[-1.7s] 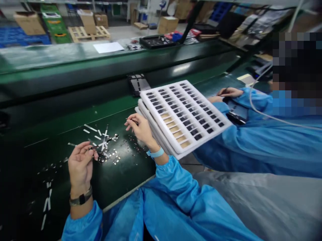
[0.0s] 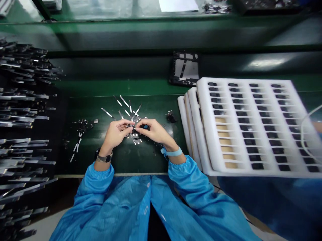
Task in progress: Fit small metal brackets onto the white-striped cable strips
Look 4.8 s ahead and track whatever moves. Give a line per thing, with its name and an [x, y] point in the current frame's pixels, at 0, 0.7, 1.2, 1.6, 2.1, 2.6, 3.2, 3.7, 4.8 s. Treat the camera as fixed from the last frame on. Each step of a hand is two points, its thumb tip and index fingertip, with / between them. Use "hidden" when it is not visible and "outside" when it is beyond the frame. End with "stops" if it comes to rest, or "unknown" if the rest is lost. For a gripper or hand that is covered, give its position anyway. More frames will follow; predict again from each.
white-striped black cable strip: [134, 127] [135, 128] [134, 128] [131, 117] [167, 65] [155, 67] stops
left hand: [135, 129]/[135, 124] [137, 130]/[136, 126] [137, 131]/[135, 127] [129, 102]/[124, 98] [166, 67]/[170, 68] [157, 74]/[157, 76] [119, 111]/[117, 112] [117, 114]/[118, 115] [142, 120]/[144, 121]
right hand: [136, 129]/[135, 131] [136, 131]/[137, 132] [136, 132]/[136, 132] [160, 110]/[156, 109] [179, 99]/[172, 105] [168, 110]/[167, 109] [164, 113]/[166, 112] [169, 113]/[170, 114] [158, 112]/[157, 113]

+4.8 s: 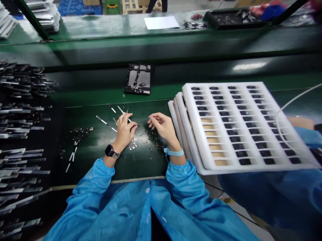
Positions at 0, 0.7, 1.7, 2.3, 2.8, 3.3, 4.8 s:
white-striped black cable strip: [130, 121] [127, 124] [132, 119] [127, 123] [135, 127] [136, 129] [139, 132]
left hand: [136, 125]/[138, 126] [133, 124]/[133, 124] [131, 122]/[127, 116] [124, 119]/[121, 112] [135, 126]/[133, 122] [136, 127]/[135, 126] [140, 132]/[137, 130]
right hand: [149, 117]/[149, 118] [147, 118]/[148, 120] [142, 122]/[143, 125] [140, 126]/[141, 126] [137, 129]/[137, 131] [136, 132]/[137, 134] [137, 136]/[139, 135]

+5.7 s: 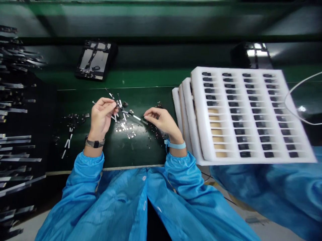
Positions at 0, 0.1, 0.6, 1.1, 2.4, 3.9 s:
white-striped black cable strip: [132, 115] [129, 110] [123, 101] [124, 100] [131, 105] [126, 106]
left hand: [118, 104]/[113, 103] [112, 100]/[107, 99] [115, 103]/[111, 97] [119, 105]/[115, 101] [132, 111]/[128, 108] [121, 110]/[119, 108]
right hand: [144, 116]/[144, 117] [143, 121]/[144, 122] [132, 126]/[133, 125] [131, 124]/[131, 126] [132, 117]/[134, 119] [133, 120]/[133, 119]

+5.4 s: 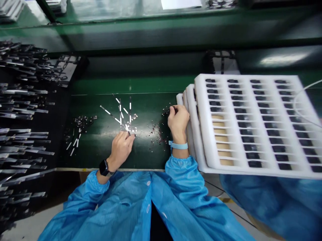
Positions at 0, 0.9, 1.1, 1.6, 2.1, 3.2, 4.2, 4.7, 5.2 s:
white-striped black cable strip: [130, 133] [128, 124] [133, 148] [131, 138] [132, 140] [131, 142] [126, 114] [128, 109] [146, 122]
left hand: [133, 138]/[135, 138] [126, 118]/[125, 113] [133, 125]/[135, 122] [137, 124]/[137, 121] [137, 125]/[136, 124] [138, 128]/[136, 127] [111, 106]/[109, 104] [120, 110]/[118, 104] [143, 123]/[143, 124]
right hand: [172, 108]/[169, 109] [159, 107]/[157, 109] [151, 113]/[150, 116] [137, 125]/[136, 128] [137, 127]/[136, 130] [136, 129]/[137, 131] [143, 132]/[142, 132] [142, 126]/[144, 126] [142, 120]/[145, 122]

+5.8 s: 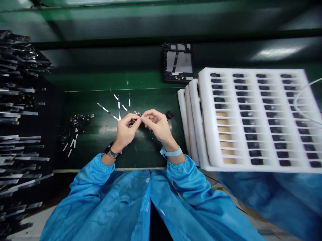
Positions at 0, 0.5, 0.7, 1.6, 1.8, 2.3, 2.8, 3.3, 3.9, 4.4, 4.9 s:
white-striped black cable strip: [142, 118] [139, 113] [142, 108] [143, 108] [142, 107] [143, 108] [144, 108] [133, 28] [139, 66] stops
left hand: [142, 118]/[142, 120] [132, 115]/[129, 105] [133, 115]/[131, 109] [138, 118]/[136, 114] [139, 118]/[136, 115] [139, 118]/[135, 115] [138, 118]/[135, 115] [145, 59]/[148, 55] [121, 84]/[123, 80] [78, 134]/[75, 132] [84, 130]/[82, 131]
right hand: [141, 117]/[143, 118] [150, 114]/[150, 114] [144, 117]/[144, 118] [137, 124]/[140, 126] [137, 124]/[140, 126] [136, 123]/[140, 124] [136, 122]/[139, 124] [169, 108]/[168, 105] [166, 113]/[166, 108] [167, 110]/[168, 110] [168, 104]/[173, 106]

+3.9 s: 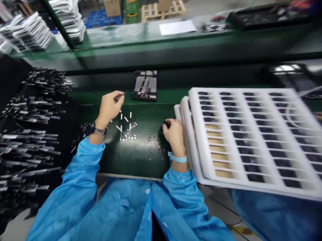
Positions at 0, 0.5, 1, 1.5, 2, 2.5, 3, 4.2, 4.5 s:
white-striped black cable strip: hidden hidden [90, 137] [122, 130] [126, 125] [117, 122] [136, 139] [136, 144] [136, 144]
left hand: [123, 100]/[125, 97] [86, 139]/[84, 137] [92, 136]/[90, 137] [126, 142]/[122, 138] [121, 141]/[120, 138] [107, 125]/[104, 120] [132, 126]/[133, 123] [137, 128]/[137, 126] [137, 129]/[137, 126]
right hand: [164, 125]/[164, 122] [165, 123]/[167, 124] [163, 117]/[168, 119] [151, 121]/[154, 122] [148, 121]/[149, 123] [148, 121]/[149, 122] [147, 122]/[148, 125] [139, 130]/[141, 131] [141, 129]/[141, 131]

